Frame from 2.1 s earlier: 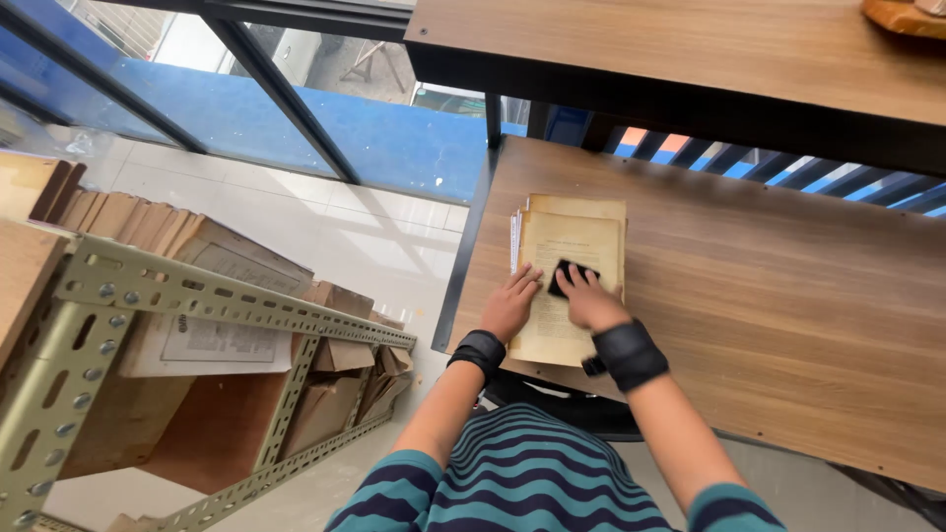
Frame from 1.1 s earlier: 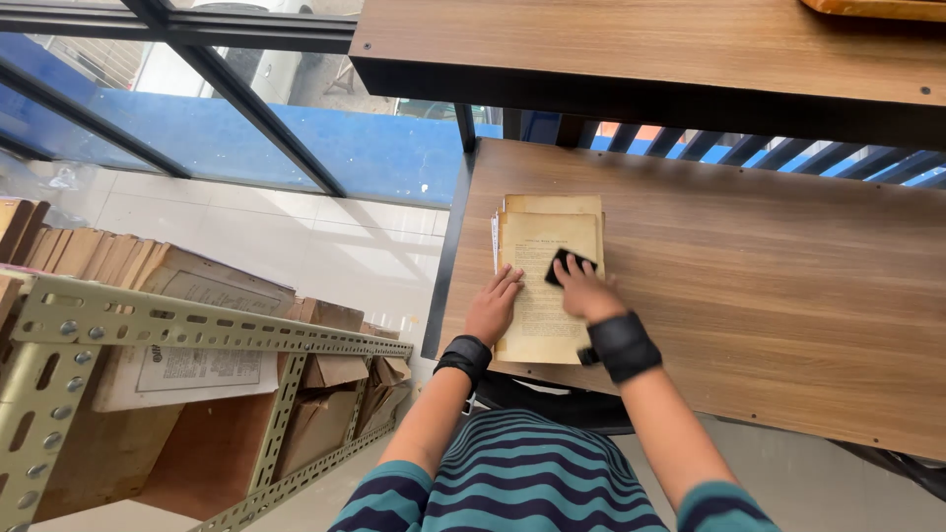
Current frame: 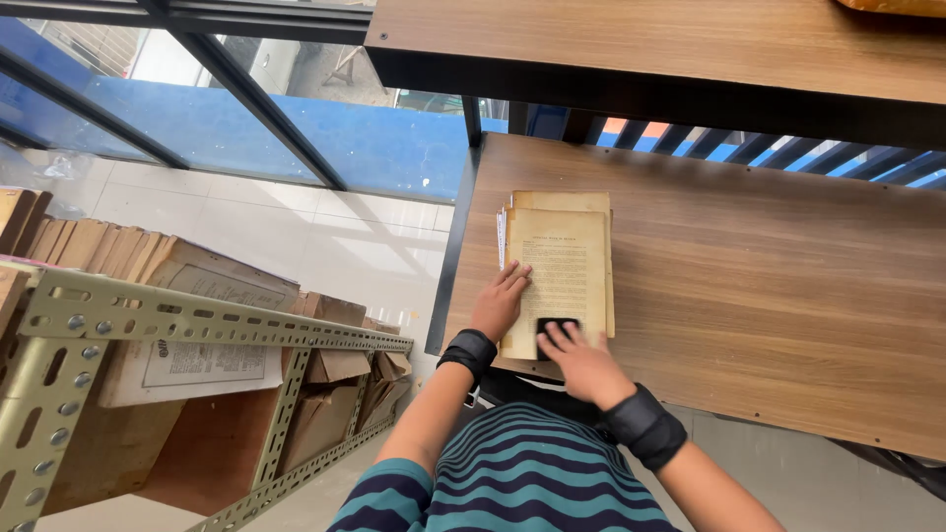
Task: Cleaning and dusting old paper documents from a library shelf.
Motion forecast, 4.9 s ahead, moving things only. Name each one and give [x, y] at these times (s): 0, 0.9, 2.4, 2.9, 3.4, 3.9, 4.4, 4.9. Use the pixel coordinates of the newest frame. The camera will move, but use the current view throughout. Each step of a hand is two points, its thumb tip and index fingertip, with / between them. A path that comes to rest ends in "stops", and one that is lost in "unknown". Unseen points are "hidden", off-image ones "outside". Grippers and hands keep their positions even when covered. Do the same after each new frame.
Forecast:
small black cleaning pad: [557, 337] [576, 280] [574, 298] [583, 248] [563, 273] [567, 323] [576, 256] [570, 329]
right hand: [574, 376]/[540, 337] [588, 311]/[566, 276] [586, 329]/[565, 294] [591, 276]/[573, 243] [573, 297]/[553, 267] [568, 354]/[557, 315] [592, 285]/[570, 254] [586, 356]/[555, 330]

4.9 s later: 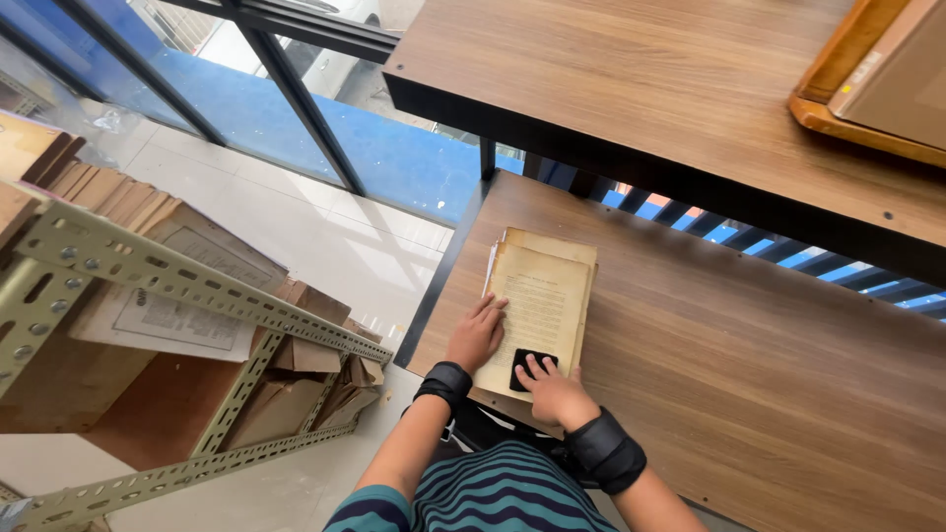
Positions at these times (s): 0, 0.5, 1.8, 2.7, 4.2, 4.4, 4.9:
small black cleaning pad: [532, 371] [537, 307] [544, 311] [526, 358] [483, 275] [499, 350] [543, 309]
left hand: [499, 322]/[501, 314] [508, 339]/[504, 313] [509, 355]/[506, 308] [507, 345]/[511, 307] [456, 326]/[455, 327] [464, 318]/[459, 323] [490, 327]/[468, 320]
right hand: [542, 401]/[518, 369] [538, 334]/[530, 299] [545, 338]/[543, 305] [513, 406]/[521, 356] [465, 320]/[488, 271] [482, 402]/[500, 348] [535, 338]/[542, 305]

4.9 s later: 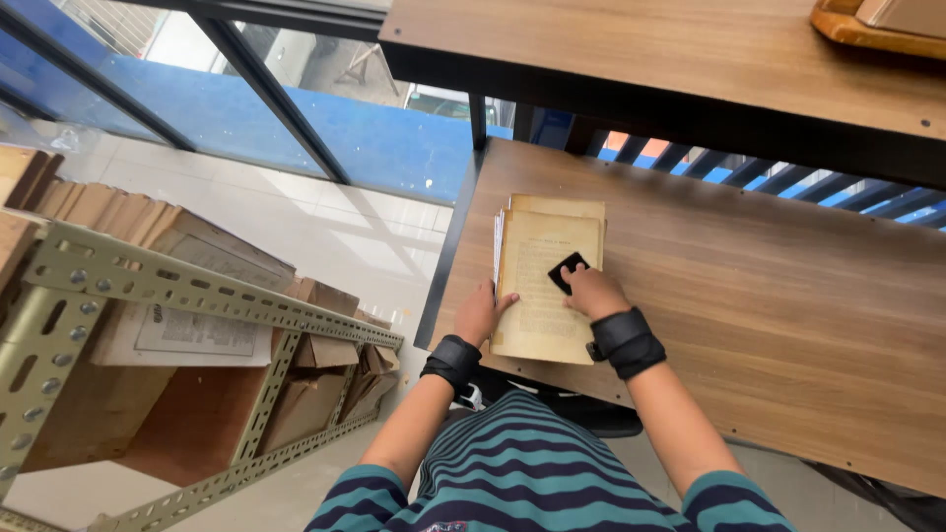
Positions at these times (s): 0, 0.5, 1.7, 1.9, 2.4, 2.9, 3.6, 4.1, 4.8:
small black cleaning pad: [571, 273] [629, 359] [658, 357] [650, 353] [634, 345] [553, 286] [587, 255] [569, 323] [561, 308]
left hand: [518, 298]/[494, 295] [518, 290]/[503, 293] [509, 286]/[501, 280] [515, 291]/[505, 282] [515, 288]/[501, 278] [516, 287]/[502, 280] [519, 292]/[504, 288] [518, 289]/[504, 282] [521, 287]/[506, 278]
right hand: [564, 303]/[565, 270] [634, 373]/[626, 358] [593, 326]/[599, 337] [615, 333]/[633, 333] [629, 345]/[639, 332] [554, 314]/[570, 279] [577, 277]/[583, 251] [571, 351]/[564, 322] [573, 333]/[553, 304]

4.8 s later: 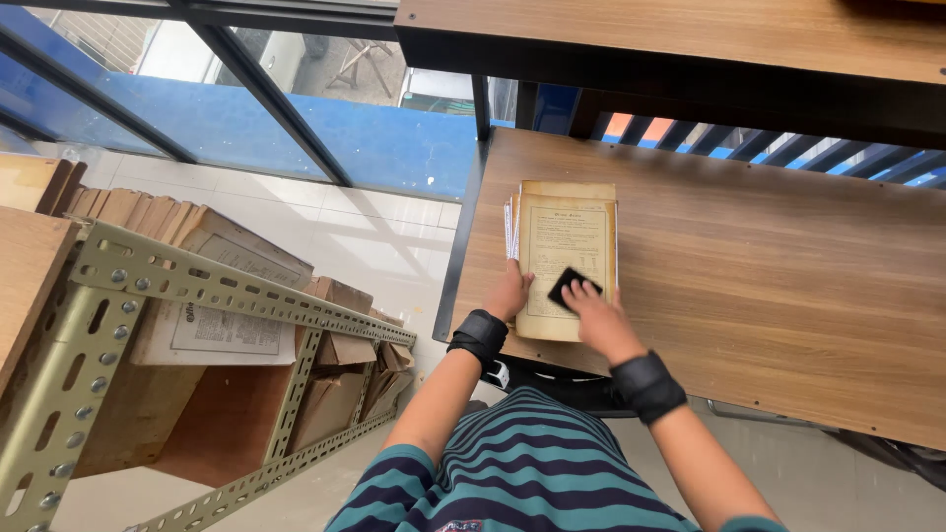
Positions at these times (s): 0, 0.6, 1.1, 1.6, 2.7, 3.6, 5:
small black cleaning pad: [573, 291] [568, 310] [534, 231] [599, 246] [539, 322] [706, 308] [706, 308]
right hand: [586, 315]/[564, 288] [573, 335]/[560, 309] [530, 255]/[527, 228] [578, 283]/[595, 241] [551, 392]/[532, 326] [667, 333]/[667, 329] [600, 288]/[615, 272]

